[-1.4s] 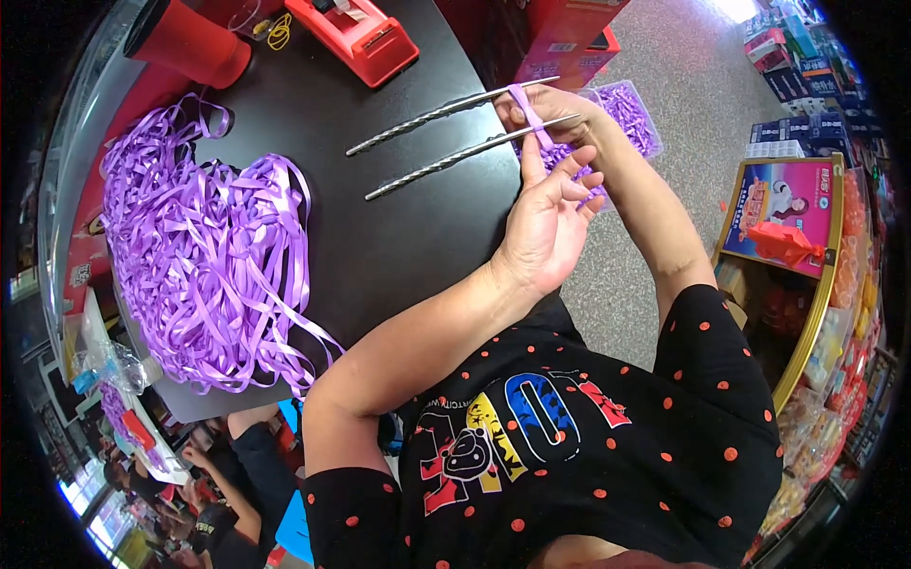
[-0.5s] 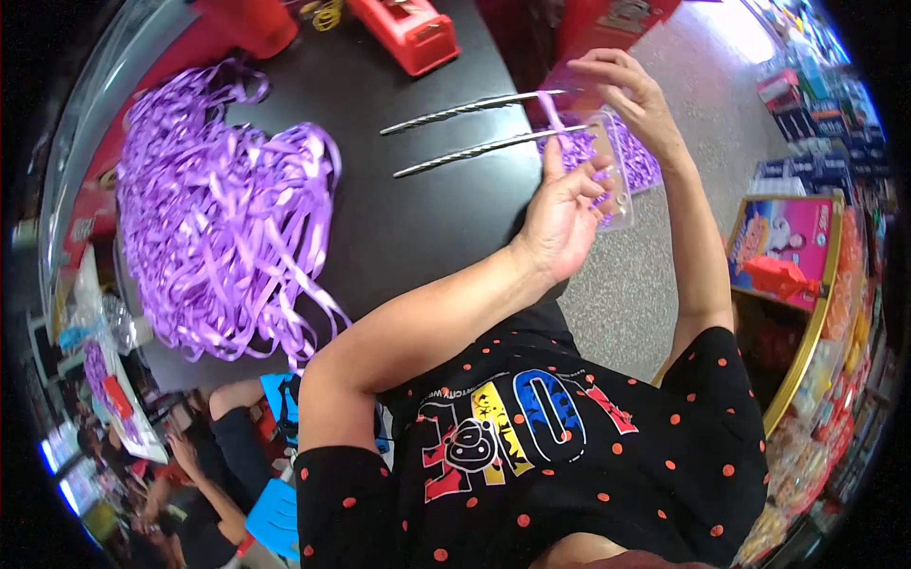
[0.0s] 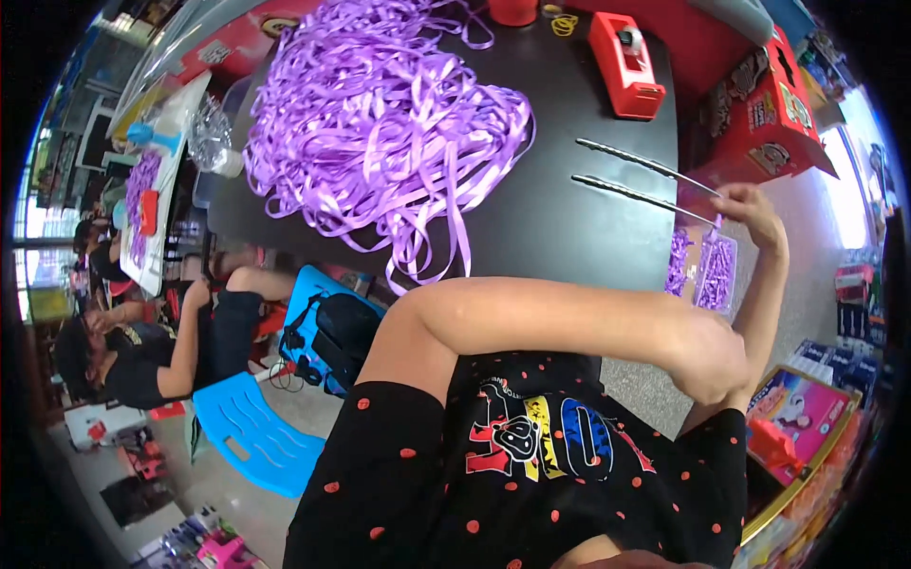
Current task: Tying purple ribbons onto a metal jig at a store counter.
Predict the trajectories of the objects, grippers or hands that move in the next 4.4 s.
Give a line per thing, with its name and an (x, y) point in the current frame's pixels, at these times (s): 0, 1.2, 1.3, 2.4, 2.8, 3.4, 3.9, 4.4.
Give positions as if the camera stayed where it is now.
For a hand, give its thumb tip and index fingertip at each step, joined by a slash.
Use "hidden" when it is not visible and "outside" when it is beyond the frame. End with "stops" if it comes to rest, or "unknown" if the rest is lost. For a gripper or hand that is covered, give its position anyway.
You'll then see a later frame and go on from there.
purple satin ribbon: hidden (497, 221) (531, 248) (754, 209) (767, 211) (683, 187) stops
left hand: (717, 387)/(721, 377) (463, 400)/(467, 382) (412, 366)/(413, 338) (765, 170)/(768, 186) (765, 200)/(758, 209) (690, 173)/(686, 166) (690, 179)/(685, 170) (691, 183)/(687, 173)
right hand: (715, 201)/(715, 205) (554, 190)/(561, 178) (611, 236)/(625, 228) (784, 212)/(773, 188) (782, 215)/(770, 202) (686, 194)/(673, 194) (682, 195)/(673, 194) (691, 193)/(686, 178)

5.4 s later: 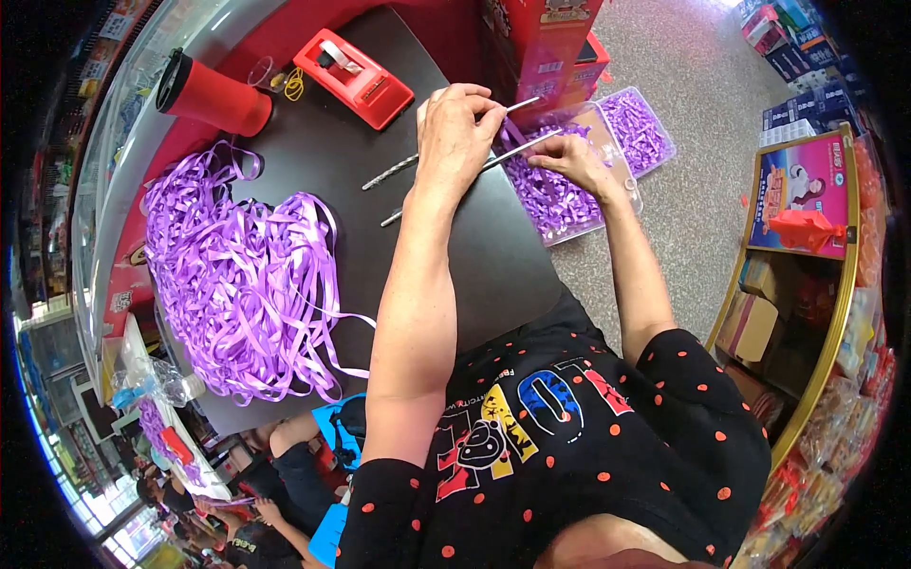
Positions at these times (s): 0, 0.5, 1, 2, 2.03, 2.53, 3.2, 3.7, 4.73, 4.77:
purple satin ribbon: (512, 139) (509, 150) (506, 150) (565, 215) (566, 214) (584, 221) (481, 53) (501, 96) (550, 171) (553, 171)
right hand: (531, 161)/(532, 156) (523, 173)/(525, 168) (512, 185)/(515, 179) (610, 321)/(613, 317) (611, 323)/(614, 318) (655, 329)/(659, 312) outside (468, 1)/(447, 10) (644, 229)/(615, 198) (647, 229)/(616, 198)

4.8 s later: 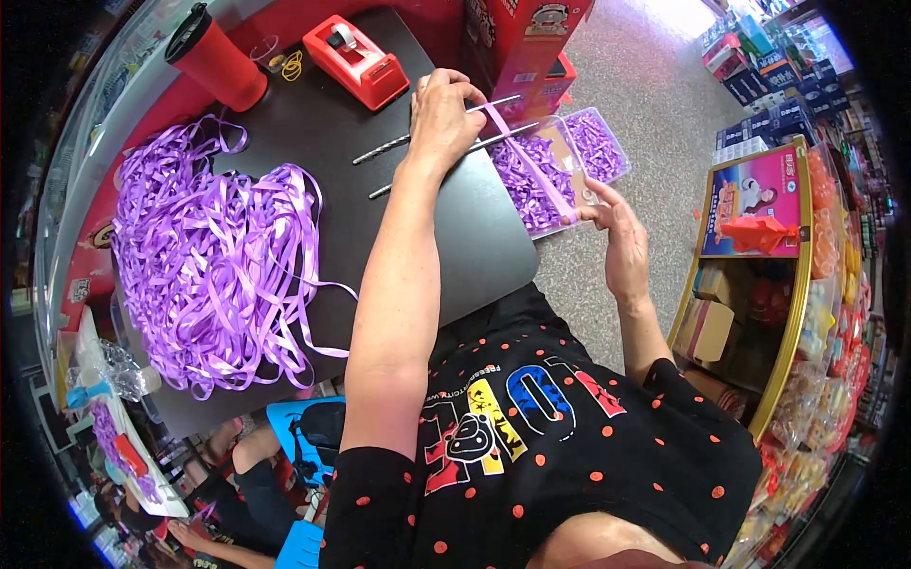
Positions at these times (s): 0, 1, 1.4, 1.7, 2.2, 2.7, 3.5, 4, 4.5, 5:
purple satin ribbon: (530, 159) (489, 105) (501, 124) (500, 123) (499, 120) (501, 124) (508, 120) (507, 119) (504, 117) (493, 120)
piece of clear tape: hidden hidden hidden hidden hidden hidden (379, 42) (378, 41) (389, 46) (394, 64)
left hand: (475, 116)/(479, 102) (448, 81)/(444, 72) (437, 81)/(444, 74) (446, 70)/(463, 69) (523, 124)/(537, 130) (481, 129)/(522, 126) (491, 124)/(528, 111) (491, 119)/(525, 107) (485, 119)/(523, 107) (486, 114)/(534, 100)
right hand: (617, 205)/(586, 183) (500, 39)/(474, 34) (525, 114)/(507, 103) (553, 134)/(534, 124) (545, 119)/(549, 102) (544, 108)/(538, 102) (384, 34)/(393, 44) (377, 40)/(385, 43) (397, 45)/(407, 56) (396, 63)/(407, 72)

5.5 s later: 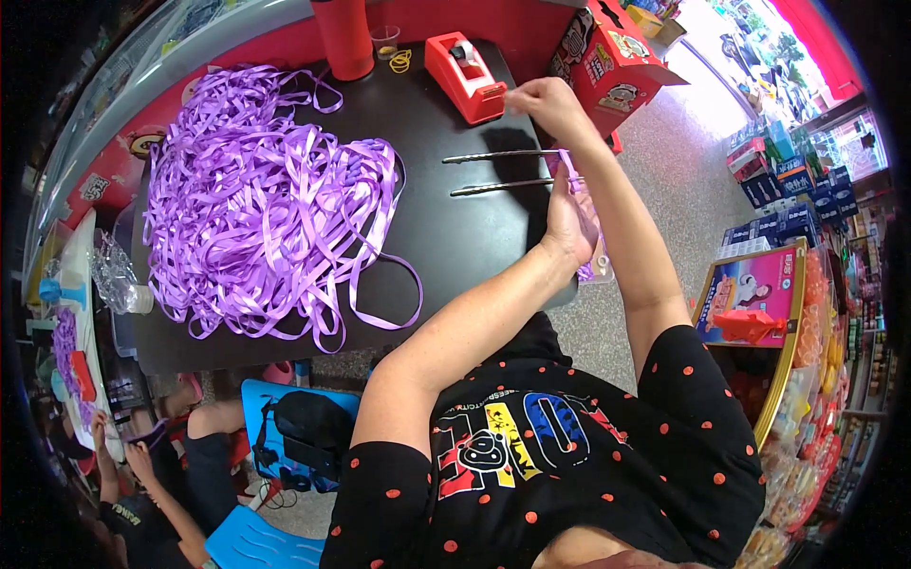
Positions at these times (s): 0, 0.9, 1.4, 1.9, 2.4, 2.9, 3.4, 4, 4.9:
piece of clear tape: (507, 100) (593, 184) (596, 197) (566, 157) (564, 161) (567, 166) hidden hidden hidden
left hand: (565, 156)/(596, 161) (589, 190)/(576, 173) (591, 192)/(577, 174) (599, 201)/(575, 169) (598, 201)/(578, 171) (598, 203)/(580, 176) (596, 207)/(579, 181) (591, 208)/(572, 179) (595, 210)/(578, 183)
right hand: (509, 93)/(512, 102) (605, 175)/(596, 194) (611, 198)/(606, 199) (571, 160)/(571, 171) (567, 160)/(571, 167) (577, 161)/(563, 168) (550, 171)/(532, 170) (568, 158)/(567, 166) (560, 165)/(557, 171)

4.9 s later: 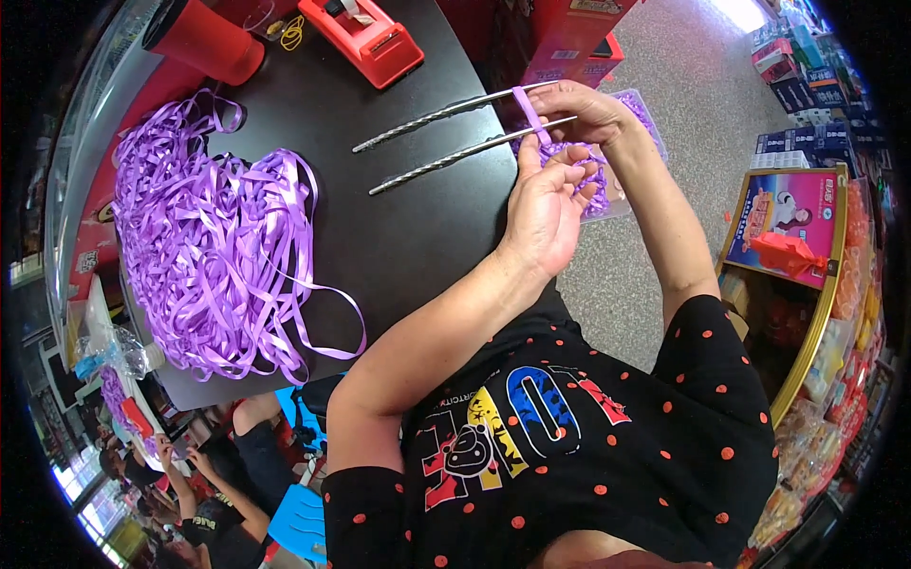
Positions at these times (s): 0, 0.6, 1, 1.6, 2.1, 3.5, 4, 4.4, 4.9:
purple satin ribbon: hidden hidden hidden hidden hidden (228, 509) (260, 458) (276, 466) (313, 510)
left hand: (579, 167)/(556, 127) (577, 175)/(546, 123) (574, 173)/(544, 122) (569, 172)/(552, 127) (571, 168)/(551, 121) outside outside (460, 533)/(471, 516) (332, 329)/(323, 321)
right hand: (531, 103)/(528, 110) (553, 94)/(539, 105) (550, 97)/(541, 105) (511, 122)/(502, 130) (541, 120)/(517, 105) (502, 74)/(486, 49) (322, 274)/(327, 242) (394, 279)/(393, 262) (362, 227)/(357, 192)

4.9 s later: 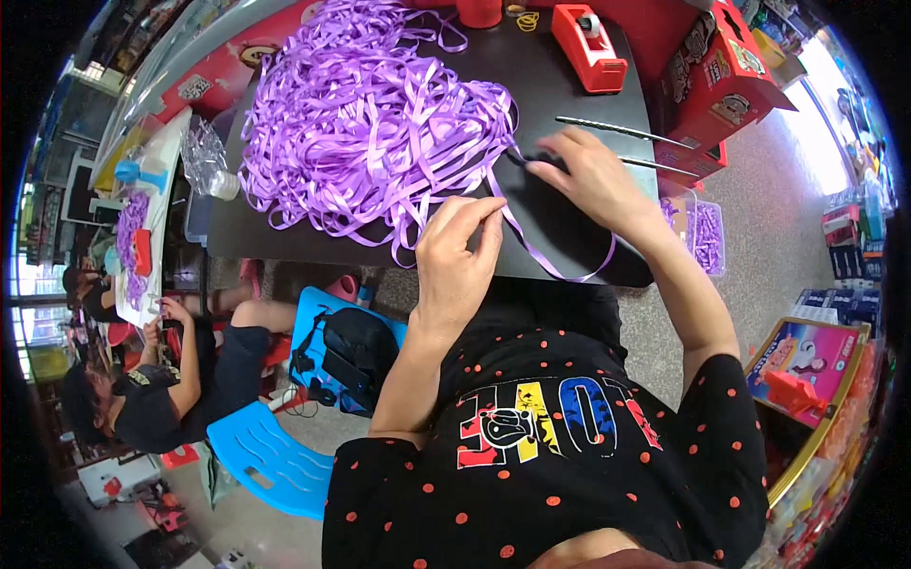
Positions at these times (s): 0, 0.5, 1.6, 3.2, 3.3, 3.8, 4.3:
purple satin ribbon: (548, 259) (633, 187) (731, 140) (722, 131) (715, 132) (725, 128) (715, 133)
left hand: (496, 217)/(499, 204) (545, 208)/(523, 141) (676, 145)/(665, 142) (656, 140)/(657, 134) (655, 141)/(660, 131) (658, 143)/(665, 132) (655, 143)/(654, 138)
right hand: (542, 169)/(547, 146) (598, 197)/(590, 201) (682, 165)/(670, 163) (659, 162)/(660, 156) (660, 162)/(662, 157) (653, 161)/(658, 158) (653, 166)/(654, 160)

